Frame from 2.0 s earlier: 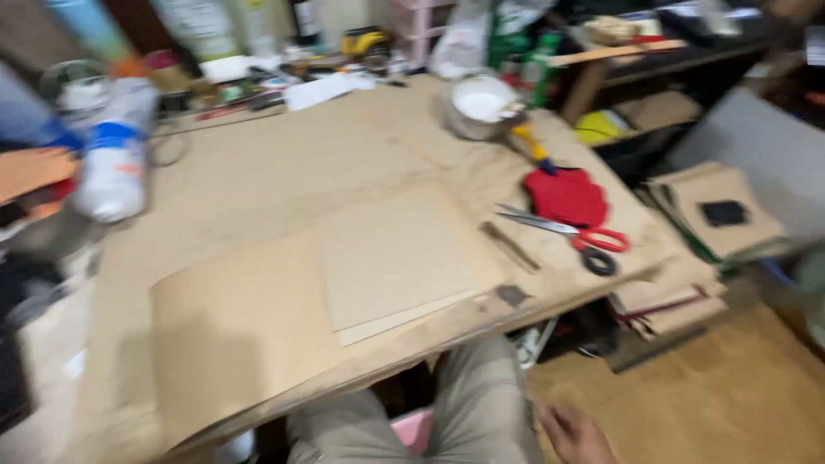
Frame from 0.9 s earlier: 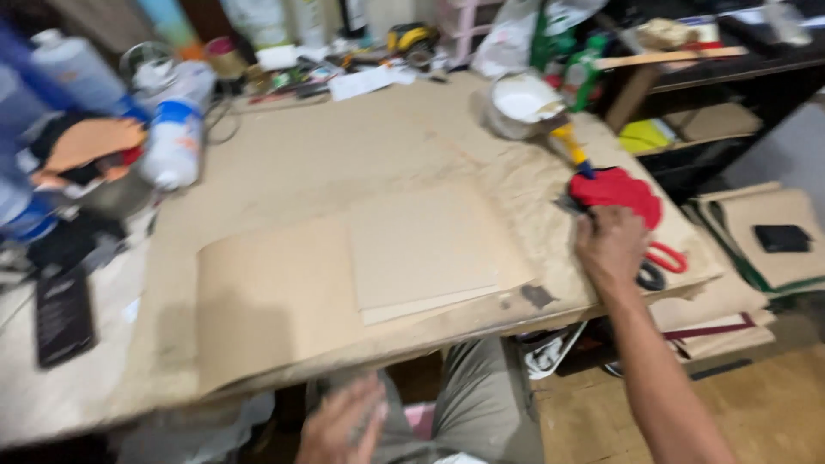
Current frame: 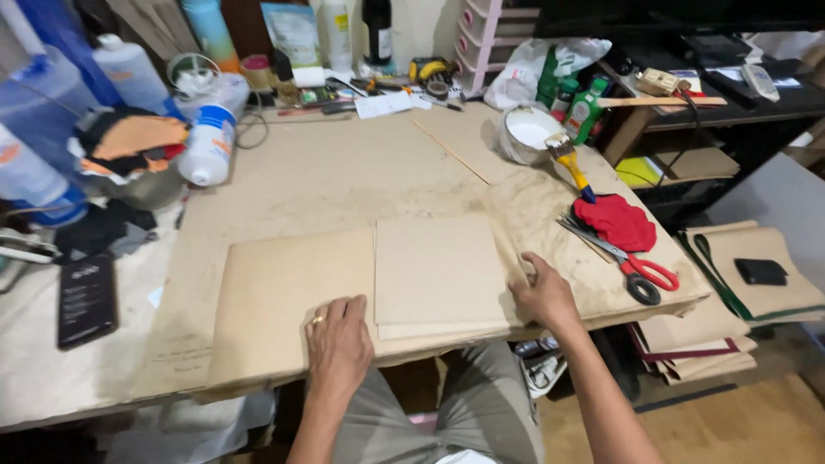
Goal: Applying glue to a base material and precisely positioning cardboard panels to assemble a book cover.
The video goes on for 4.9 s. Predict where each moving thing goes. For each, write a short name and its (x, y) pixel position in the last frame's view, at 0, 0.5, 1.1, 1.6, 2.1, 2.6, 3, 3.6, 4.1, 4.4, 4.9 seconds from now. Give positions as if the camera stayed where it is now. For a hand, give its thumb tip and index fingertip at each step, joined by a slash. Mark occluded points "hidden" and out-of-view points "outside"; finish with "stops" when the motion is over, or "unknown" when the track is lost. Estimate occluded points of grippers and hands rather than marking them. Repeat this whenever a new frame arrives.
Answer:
brown kraft paper sheet: (355, 296) (359, 302) (307, 310) (316, 315) (313, 310) (320, 304) (326, 302) (332, 313) (324, 311) (325, 311) (395, 290)
square cardboard panel: (438, 271) (446, 280) (397, 290) (401, 293) (401, 295) (450, 296) (549, 302) (561, 316) (567, 313) (566, 313) (547, 298)
square cardboard panel: (441, 330) (452, 340) (407, 357) (410, 357) (407, 358) (357, 301) (412, 296) (422, 293) (410, 298) stops
narrow cardboard spine strip: hidden hidden (469, 265) (483, 280) (462, 281) (492, 256) (607, 284) (611, 287) (616, 286) (620, 279) (620, 253)
left hand: (356, 326)/(365, 305) (419, 362)/(397, 331) (363, 375)/(354, 343) (372, 379)/(360, 357) (341, 358)/(336, 333) (365, 365)/(345, 329) (415, 377)/(388, 324) (397, 374)/(397, 366) (379, 381)/(356, 362) (368, 380)/(353, 365) (478, 350)/(468, 326)
right hand: (512, 284)/(523, 257) (517, 310)/(522, 292) (493, 303)/(503, 277) (505, 314)/(497, 321) (489, 310)/(493, 329) (527, 291)/(526, 289) (630, 314)/(624, 313) (628, 327)/(637, 317) (632, 326)/(633, 330) (644, 325)/(641, 320) (645, 311)/(638, 304)

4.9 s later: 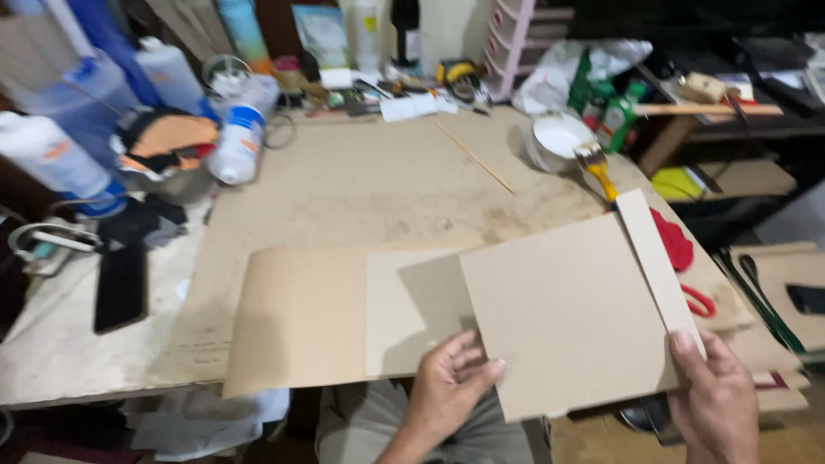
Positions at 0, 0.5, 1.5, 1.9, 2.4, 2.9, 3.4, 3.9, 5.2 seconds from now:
square cardboard panel: (574, 316) (552, 321) (326, 322) stops
square cardboard panel: (419, 309) (419, 309) (419, 309) (429, 316) (504, 308) (495, 331) (547, 370) (571, 392) (482, 303)
narrow cardboard spine strip: (657, 271) (631, 265) (558, 290) (486, 280) (581, 281) (599, 274) (665, 262) (671, 292) (354, 320)
left hand: (496, 365)/(487, 339) (468, 364)/(480, 343) (410, 387)/(392, 360) (399, 388)/(387, 362) (422, 357)/(400, 325) (427, 361)/(436, 339) (462, 397)/(463, 400) (469, 395)/(467, 397) (264, 341)/(252, 318)
right hand: (683, 337)/(676, 327) (663, 337)/(653, 331) (586, 338)/(581, 336) (513, 314)/(518, 306) (605, 332)/(612, 311) (613, 335)/(604, 322) (641, 393)/(641, 392) (636, 337)/(634, 331) (355, 358)/(357, 360)

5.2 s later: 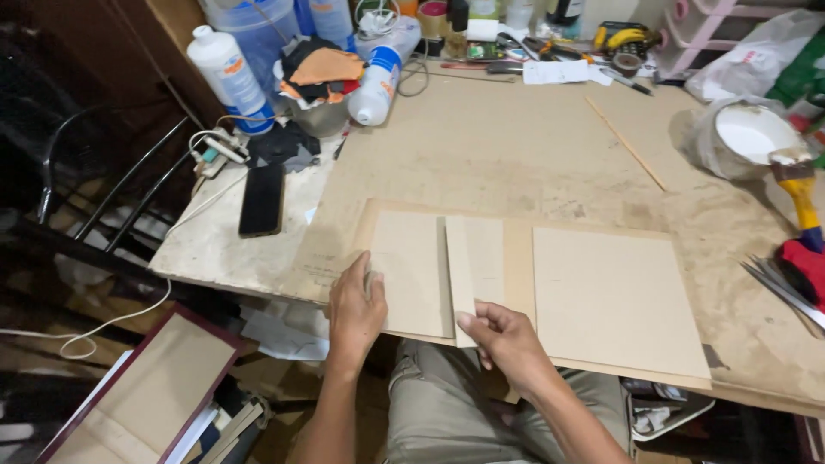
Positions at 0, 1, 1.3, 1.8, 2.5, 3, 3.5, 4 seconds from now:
square cardboard panel: (612, 299) (582, 288) stops
narrow cardboard spine strip: (460, 280) (443, 279) (443, 279) (418, 257) (414, 254) (424, 275) stops
left hand: (374, 277)/(365, 253) (421, 280)/(376, 243) (414, 271)/(377, 242) (411, 274)/(413, 263) (417, 272)/(414, 260) (410, 270)/(367, 240) stops
right hand: (459, 317)/(458, 319) (612, 318)/(648, 304) (622, 318)/(668, 297) (624, 322)/(668, 298) (625, 324)/(666, 304) (636, 314)/(664, 298) (624, 306)/(664, 290) (620, 307)/(662, 291)

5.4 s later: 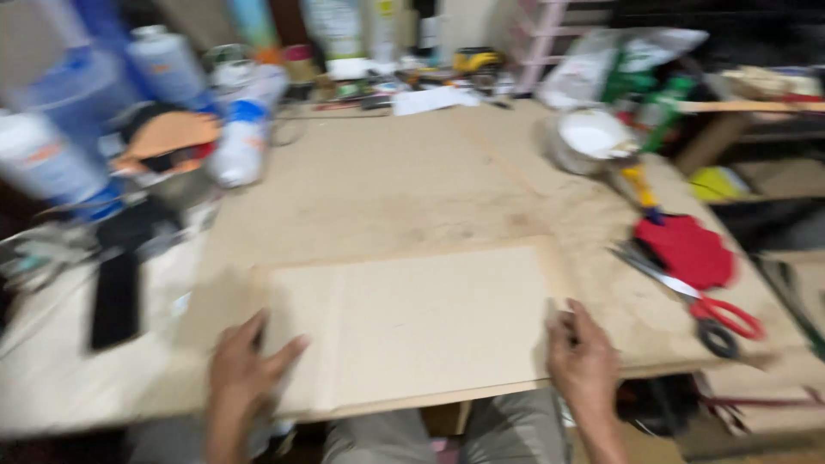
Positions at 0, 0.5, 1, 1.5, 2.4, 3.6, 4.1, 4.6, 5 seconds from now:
brown kraft paper sheet: (419, 402) (419, 402) (419, 402) (419, 402) (417, 331) (434, 316) (441, 309) (459, 317) (426, 310)
square cardboard panel: (342, 333) (363, 322) (359, 321) (374, 306) stops
square cardboard panel: (480, 320) (499, 317) (498, 312) (511, 296) stops
left hand: (304, 342)/(265, 315) (324, 318)/(286, 307) (323, 325)/(284, 308) (305, 332)/(261, 365) (266, 306)/(250, 330) (297, 314)/(296, 303) (291, 306)/(289, 305) (293, 309)/(298, 303) (305, 304)/(299, 305)
right hand: (553, 325)/(568, 302) (575, 318)/(591, 298) (575, 316)/(590, 299) (648, 340)/(643, 334) (606, 366)/(608, 361) (584, 298)/(581, 296) unknown

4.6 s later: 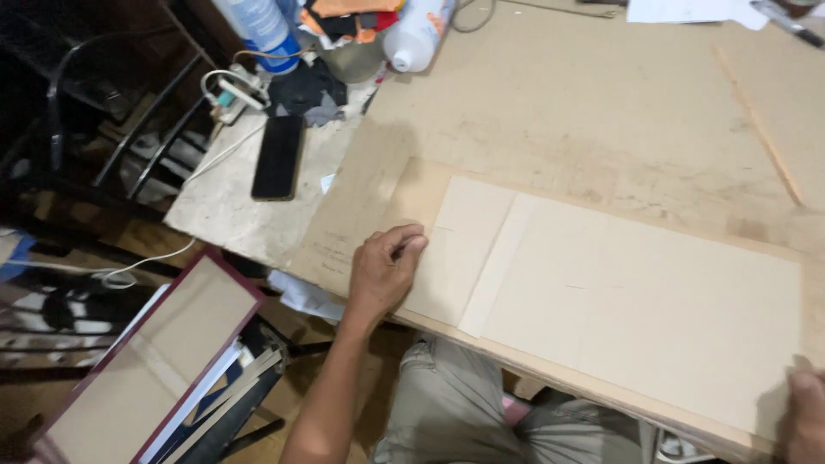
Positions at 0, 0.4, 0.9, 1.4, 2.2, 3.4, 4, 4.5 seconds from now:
brown kraft paper sheet: (593, 316) (569, 296) (558, 287) (556, 278) (569, 298) (578, 301) (569, 298) (583, 214)
left hand: (420, 242)/(426, 234) (435, 243)/(427, 238) (418, 239)/(415, 231) (409, 239)/(405, 229) (437, 247)/(377, 201) (400, 219)/(394, 189) (404, 229)/(393, 197) (408, 234)/(392, 192)
right hand: (801, 372)/(788, 387) outside/(818, 359) outside/(824, 366) outside/(821, 371) outside outside outside (820, 397)/outside

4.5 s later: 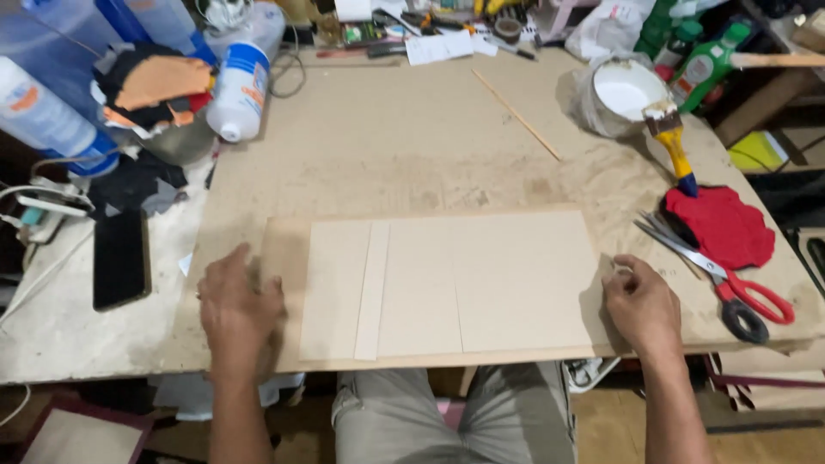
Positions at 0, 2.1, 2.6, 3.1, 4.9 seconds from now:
yellow-handled glue brush: (674, 148) (672, 56) (700, 48) (694, 81) (522, 296)
right hand: (611, 281)/(614, 262) (644, 61)/(663, 68) (679, 47)/(684, 48) (713, 57)/(697, 83) (534, 295)/(527, 285)

